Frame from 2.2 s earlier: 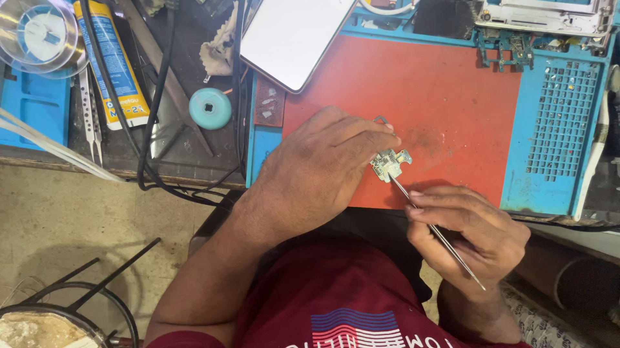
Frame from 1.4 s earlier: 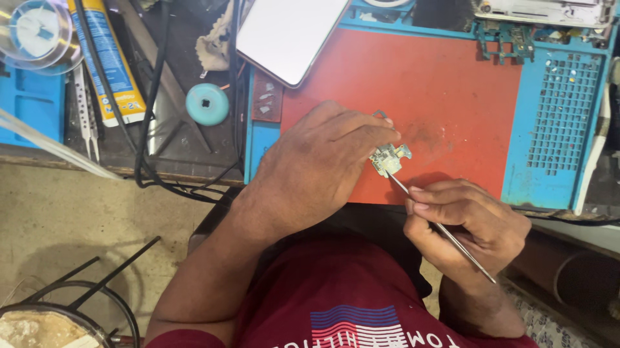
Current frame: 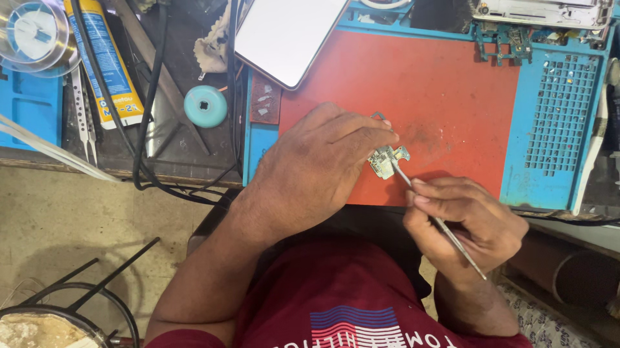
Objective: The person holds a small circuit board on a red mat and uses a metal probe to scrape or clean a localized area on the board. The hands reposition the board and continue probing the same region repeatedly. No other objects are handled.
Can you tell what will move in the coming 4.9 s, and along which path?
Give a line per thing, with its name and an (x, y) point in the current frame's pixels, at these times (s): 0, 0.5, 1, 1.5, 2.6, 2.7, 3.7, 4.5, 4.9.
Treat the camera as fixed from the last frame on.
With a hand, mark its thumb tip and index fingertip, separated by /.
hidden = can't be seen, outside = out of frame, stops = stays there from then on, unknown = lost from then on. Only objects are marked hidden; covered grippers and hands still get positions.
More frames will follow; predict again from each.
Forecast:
long metal tweezers: (438, 219) (493, 208) (455, 212) (447, 211) (444, 214) stops
left hand: (365, 156)/(392, 136) (365, 177)/(394, 125) (376, 178)/(391, 123) (371, 179)/(385, 131) (371, 181)/(382, 128) (371, 181)/(382, 128) (369, 183)/(347, 168) stops
right hand: (406, 197)/(420, 196) (459, 187)/(478, 186) (423, 189)/(437, 174) (410, 184)/(428, 176) (401, 171)/(418, 173) (395, 177)/(412, 179) (394, 175)/(412, 177) (396, 173)/(411, 175) (397, 173)/(414, 172)

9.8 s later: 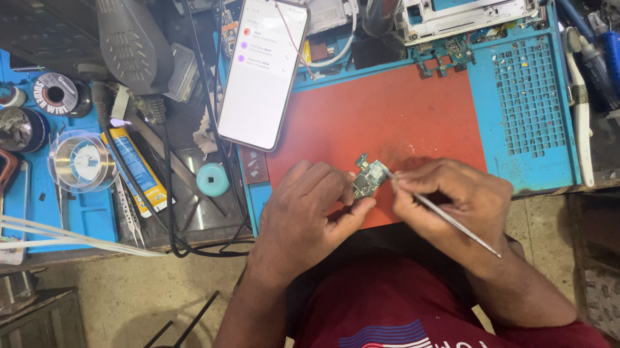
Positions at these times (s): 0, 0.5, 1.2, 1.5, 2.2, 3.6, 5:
right hand: (399, 183)/(408, 180) (393, 193)/(404, 187) (388, 196)/(399, 190) (399, 180)/(408, 177) (388, 195)/(399, 189) (391, 190)/(404, 185) (392, 186)/(402, 182)

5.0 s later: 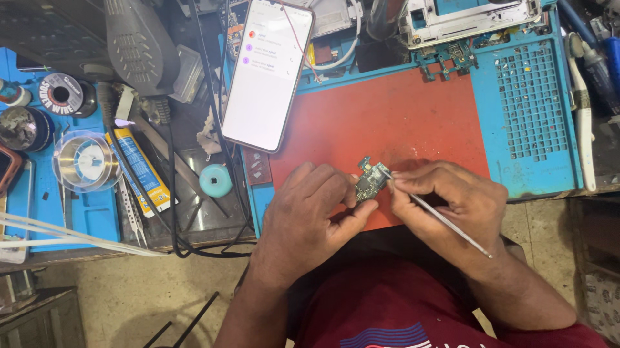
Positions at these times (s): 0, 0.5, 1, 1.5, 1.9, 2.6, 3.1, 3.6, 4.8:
long metal tweezers: (437, 214) (439, 213) (443, 216) (434, 222) (435, 221) (441, 215) (441, 215) (456, 213) (446, 215)

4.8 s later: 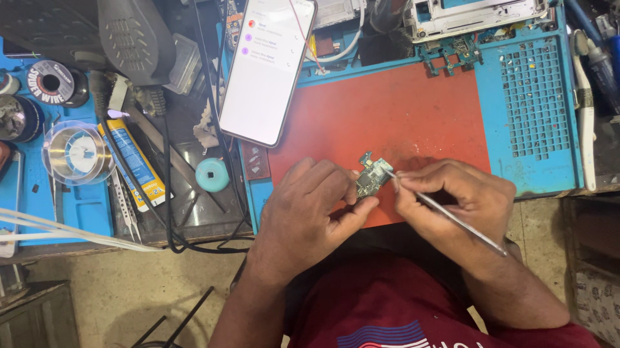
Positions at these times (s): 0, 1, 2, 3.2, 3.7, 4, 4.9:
long metal tweezers: (446, 213) (445, 220) (476, 188) stops
left hand: (372, 205)/(346, 200) (372, 204)/(345, 200) (358, 195)/(349, 198) stops
right hand: (398, 187)/(409, 182) (398, 193)/(409, 189) (418, 179)/(425, 172) (415, 180)/(424, 172) (416, 179)/(425, 171) (417, 177)/(427, 170) (416, 183)/(421, 173)

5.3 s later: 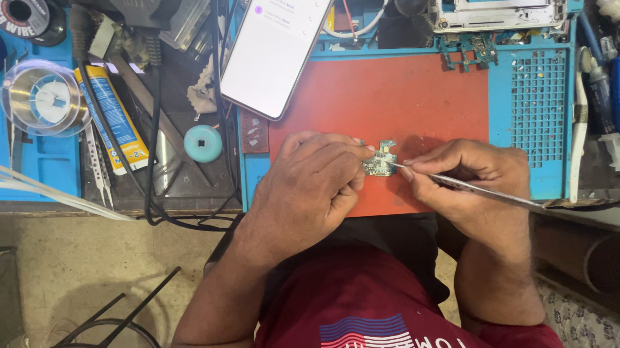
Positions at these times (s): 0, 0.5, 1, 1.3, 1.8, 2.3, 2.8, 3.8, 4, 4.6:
long metal tweezers: (466, 186) (468, 189) (470, 186) (467, 186) (467, 191) (466, 184) (477, 186) (461, 207) (463, 202) (466, 196)
left hand: (354, 180)/(347, 183) (354, 181)/(352, 180) (355, 181)/(353, 180) (355, 180)/(354, 180) (353, 182)/(353, 181) (355, 182)/(354, 179) (357, 179)/(356, 185) (368, 174)/(375, 145) stops
right hand: (409, 174)/(418, 168) (407, 176)/(416, 168) (409, 172)/(418, 166) (409, 173)/(419, 167) (407, 174)/(417, 168) (409, 172)/(418, 167) (427, 183)/(438, 162) (405, 181)/(415, 178) (407, 180)/(412, 172) (410, 180)/(412, 172)

